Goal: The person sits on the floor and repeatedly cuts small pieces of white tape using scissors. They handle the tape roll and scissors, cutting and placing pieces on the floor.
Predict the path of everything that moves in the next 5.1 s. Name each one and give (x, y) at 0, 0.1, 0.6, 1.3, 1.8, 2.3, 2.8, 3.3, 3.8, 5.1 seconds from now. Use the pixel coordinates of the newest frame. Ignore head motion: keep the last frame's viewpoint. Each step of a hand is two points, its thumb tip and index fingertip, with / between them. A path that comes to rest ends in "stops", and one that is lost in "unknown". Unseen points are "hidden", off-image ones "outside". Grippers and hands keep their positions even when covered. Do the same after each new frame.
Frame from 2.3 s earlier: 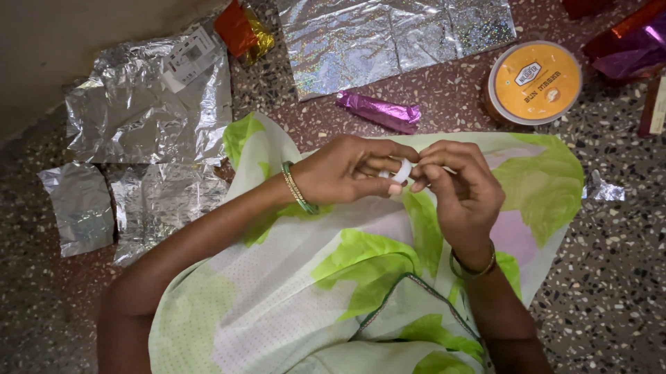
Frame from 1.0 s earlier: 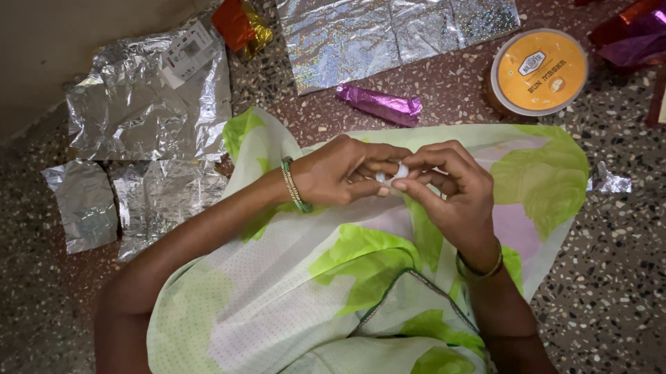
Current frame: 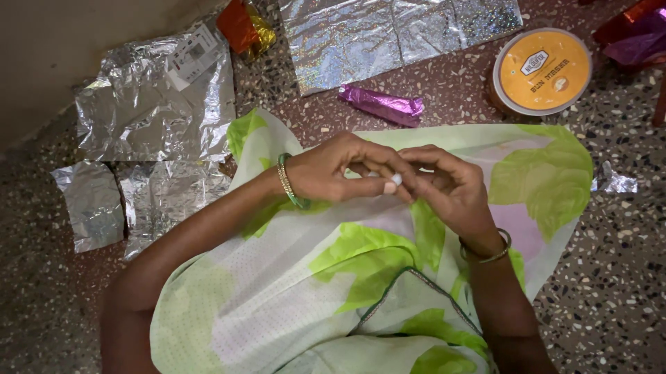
small white tape roll: (396, 179) (395, 176) (403, 174) (399, 174) (407, 178) (403, 174) (403, 173) (413, 171) (413, 172) (404, 165)
left hand: (389, 191)/(413, 184) (391, 188)/(413, 180) (388, 182)/(412, 149) (389, 174)/(396, 165) (389, 183)/(406, 170) (399, 180)/(394, 175) (393, 176)/(402, 178) (393, 182)/(409, 179) (394, 183)/(409, 177) (390, 173)/(400, 167)
right hand: (412, 181)/(404, 154) (410, 182)/(404, 155) (414, 177)/(412, 160) (409, 179)/(408, 161) (415, 181)/(418, 164) (411, 178)/(411, 163) (416, 176)/(415, 161) (424, 174)/(422, 159) (420, 170)/(413, 156) (412, 172)/(406, 145)

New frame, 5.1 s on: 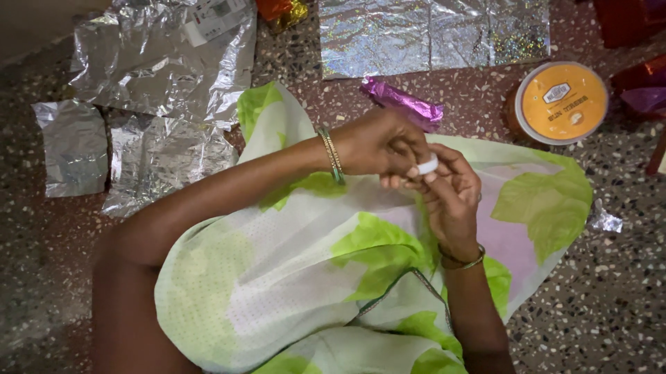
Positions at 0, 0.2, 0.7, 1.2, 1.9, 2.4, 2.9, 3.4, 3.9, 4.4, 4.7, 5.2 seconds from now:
small white tape roll: (427, 165) (421, 168) (414, 168) (412, 169) (414, 164) (423, 153) (429, 164) (442, 164) (430, 165) (422, 165) stops
left hand: (414, 170)/(423, 166) (407, 167)/(419, 162) (401, 170)/(420, 154) (398, 169)/(418, 159) (400, 162)/(426, 150) (420, 161)/(412, 156) (419, 176)/(422, 166) (430, 174)/(431, 166) (429, 175)/(419, 169) (419, 168)/(410, 167) (422, 170)/(415, 169) (424, 175)/(413, 169)
right hand: (432, 173)/(430, 146) (416, 177)/(424, 151) (422, 176)/(420, 154) (420, 179)/(416, 158) (424, 183)/(422, 168) (410, 174)/(420, 165) (434, 164)/(437, 147) (442, 164)/(442, 152) (426, 168)/(434, 155) (423, 171)/(431, 158) stops

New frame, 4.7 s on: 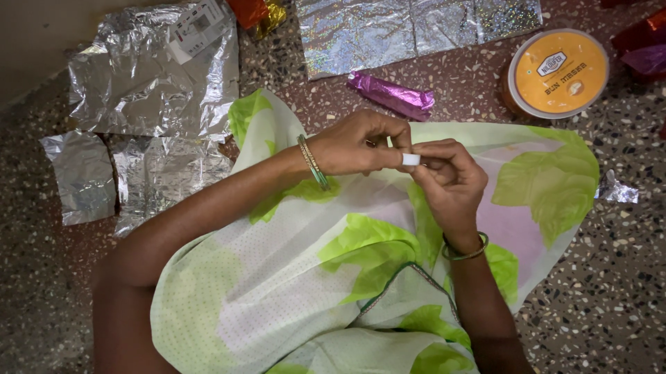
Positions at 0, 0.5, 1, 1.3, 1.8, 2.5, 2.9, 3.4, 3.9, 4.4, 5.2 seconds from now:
small white tape roll: (410, 159) (410, 161) (409, 163) (409, 164) (409, 163) (406, 167) (410, 166) (406, 163) (409, 165) (403, 166) (387, 165)
left hand: (407, 165)/(402, 164) (410, 169)/(400, 164) (411, 170)/(398, 165) (411, 170)/(398, 167) (410, 167)/(401, 168) (404, 168)/(395, 171) (406, 168)/(395, 170) (407, 168)/(396, 167) (408, 173)/(395, 169) (400, 174)/(383, 167) (373, 164)/(379, 168)
right hand: (415, 164)/(421, 150) (413, 167)/(420, 153) (413, 168)/(421, 154) (415, 169)/(420, 154) (415, 167)/(421, 154) (413, 170)/(417, 157) (415, 170)/(420, 156) (415, 169)/(420, 157) (416, 171)/(421, 158) (406, 174)/(413, 163) (407, 179)/(411, 163)

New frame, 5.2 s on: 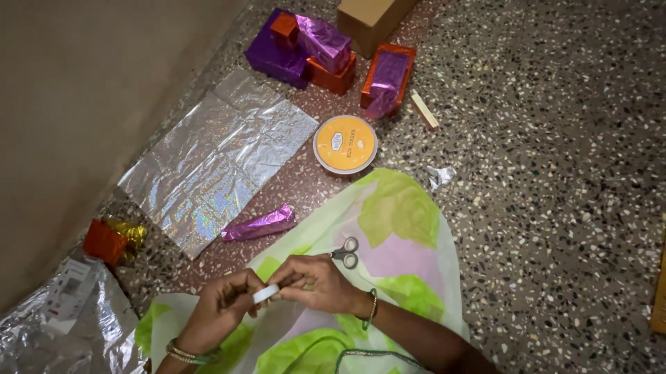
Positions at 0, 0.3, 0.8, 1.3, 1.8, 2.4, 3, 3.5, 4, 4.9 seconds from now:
small white tape roll: (265, 294) (272, 299) (303, 282) (279, 288) (284, 289) (264, 261) (250, 239) (249, 238) (251, 236) (241, 238)
left hand: (257, 300)/(264, 299) (265, 310)/(269, 305) (295, 289)/(296, 289) (280, 296)/(275, 296) (277, 291)/(276, 297) (255, 275)/(262, 262) (255, 275)/(251, 244) (258, 276)/(254, 242) (256, 269)/(250, 239) (250, 250)/(244, 242)
right hand: (284, 293)/(278, 280) (287, 297)/(281, 285) (302, 291)/(305, 279) (299, 286)/(292, 274) (297, 287)/(289, 277) (273, 253)/(262, 242) (264, 243)/(256, 230) (264, 240)/(259, 232) stops

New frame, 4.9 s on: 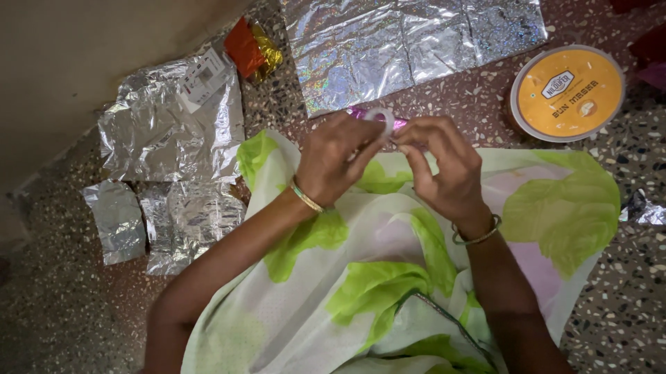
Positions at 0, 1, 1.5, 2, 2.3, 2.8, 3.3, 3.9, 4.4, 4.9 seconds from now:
small white tape roll: (380, 123) (385, 165) (386, 166) (391, 175) (393, 185) (384, 151) (388, 158) (387, 163) (388, 155) (380, 154)
left hand: (382, 142)/(381, 129) (397, 180)/(403, 150) (396, 181)/(406, 159) (398, 189)/(413, 160) (396, 197)/(411, 178) (384, 171)/(398, 130) (382, 171)/(400, 137) (384, 178)/(402, 153) (381, 173)/(400, 134) (378, 180)/(398, 125)
right hand: (403, 146)/(403, 137) (410, 150)/(409, 140) (411, 150)/(409, 142) (411, 157)/(406, 150) (402, 163)/(392, 156) (397, 159)/(385, 135) (395, 156)/(386, 140) (395, 159)/(379, 139) (397, 151)/(386, 138) (477, 207)/(477, 199)

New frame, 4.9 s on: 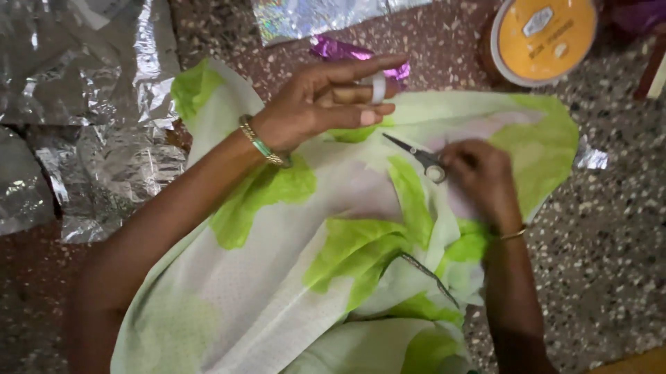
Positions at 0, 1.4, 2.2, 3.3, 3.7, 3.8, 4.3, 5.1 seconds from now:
small white tape roll: (377, 88) (365, 164) (361, 163) (399, 158) (399, 149) (396, 149) (393, 173) (406, 165)
grey-handled scissors: (423, 157) (429, 196) (422, 194) (453, 115) (439, 106) (438, 105) (435, 114) (434, 96)
left hand: (375, 118)/(398, 55) (356, 177)/(398, 128) (349, 175)/(394, 132) (381, 187)/(432, 124) (387, 179)/(428, 131) (389, 172)/(425, 136) (387, 157)/(421, 135) (388, 160)/(435, 115)
right hand: (448, 159)/(448, 152) (440, 224)/(427, 179) (427, 222)/(418, 179) (412, 165)/(405, 109) (403, 158)/(405, 108) (405, 156)/(406, 109) (406, 167)/(393, 118) (418, 132)/(403, 103)

